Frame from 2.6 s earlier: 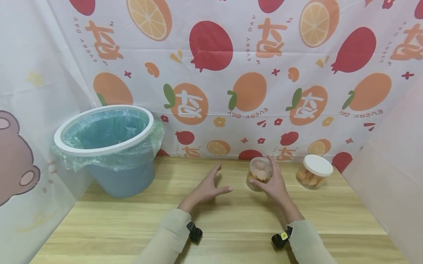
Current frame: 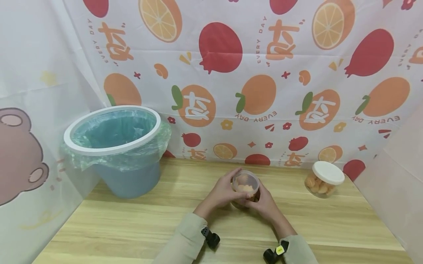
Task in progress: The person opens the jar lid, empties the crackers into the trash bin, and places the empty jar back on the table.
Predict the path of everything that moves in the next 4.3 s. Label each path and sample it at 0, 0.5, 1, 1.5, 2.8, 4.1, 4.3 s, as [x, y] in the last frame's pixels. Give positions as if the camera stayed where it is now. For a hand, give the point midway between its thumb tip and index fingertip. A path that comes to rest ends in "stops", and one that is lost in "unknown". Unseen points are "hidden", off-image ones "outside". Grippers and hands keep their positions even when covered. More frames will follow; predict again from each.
left hand: [235, 181] [237, 181] [237, 179] [234, 181] [226, 180] [238, 182] [238, 182]

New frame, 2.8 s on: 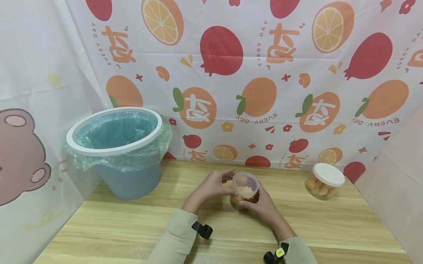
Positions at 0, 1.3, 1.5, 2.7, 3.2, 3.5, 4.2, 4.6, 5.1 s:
left hand: [227, 181] [238, 183] [239, 184] [226, 184] [223, 185] [226, 184] [236, 182] stops

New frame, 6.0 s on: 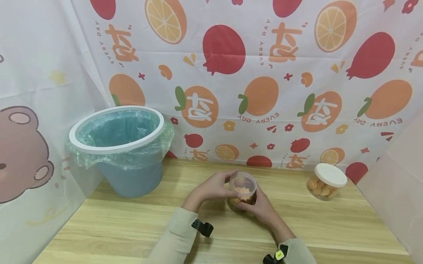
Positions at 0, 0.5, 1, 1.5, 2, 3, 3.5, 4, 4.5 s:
translucent round jar lid: [243, 184] [243, 184] [243, 184] [243, 184] [244, 184] [245, 181] [235, 174] [227, 170] [222, 169]
left hand: [230, 183] [227, 184] [225, 184] [229, 183] [237, 184] [238, 181] [229, 172] [220, 168] [213, 167]

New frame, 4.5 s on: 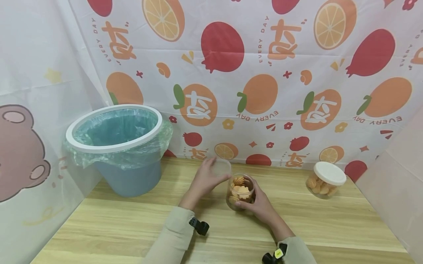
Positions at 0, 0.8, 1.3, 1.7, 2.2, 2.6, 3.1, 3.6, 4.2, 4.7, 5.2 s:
translucent round jar lid: [221, 168] [214, 173] [215, 175] [215, 177] [216, 180] stops
left hand: [212, 165] [204, 169] [205, 172] [205, 174] [207, 177] [209, 178] [209, 179] [208, 179] [206, 175] [203, 170] [206, 164]

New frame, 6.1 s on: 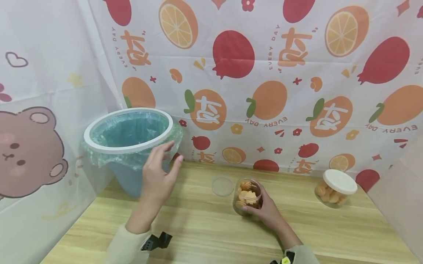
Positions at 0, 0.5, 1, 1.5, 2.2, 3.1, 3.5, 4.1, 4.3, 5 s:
clear plastic cracker jar: [247, 197] [247, 197] [247, 196] [247, 196] [248, 196] [247, 197] [244, 197] [241, 181] [236, 171] [208, 133]
left hand: [166, 149] [117, 136] [94, 136] [91, 138] stops
right hand: [237, 194] [237, 194] [237, 194] [237, 194] [237, 194] [237, 194] [233, 193] [229, 178] [222, 170] [196, 134]

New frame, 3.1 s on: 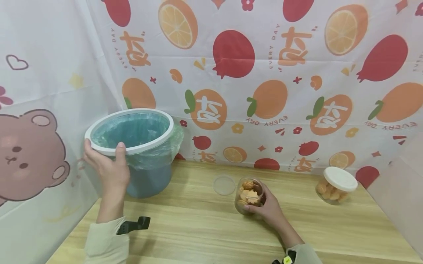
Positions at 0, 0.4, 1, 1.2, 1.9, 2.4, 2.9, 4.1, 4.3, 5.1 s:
clear plastic cracker jar: [249, 196] [246, 196] [243, 180] [238, 170] [210, 133] [189, 121] [173, 118] [168, 121] [166, 120] [162, 123]
right hand: [238, 193] [235, 192] [231, 177] [224, 169] [198, 135] [173, 116] [159, 116] [158, 120] [156, 118] [151, 113]

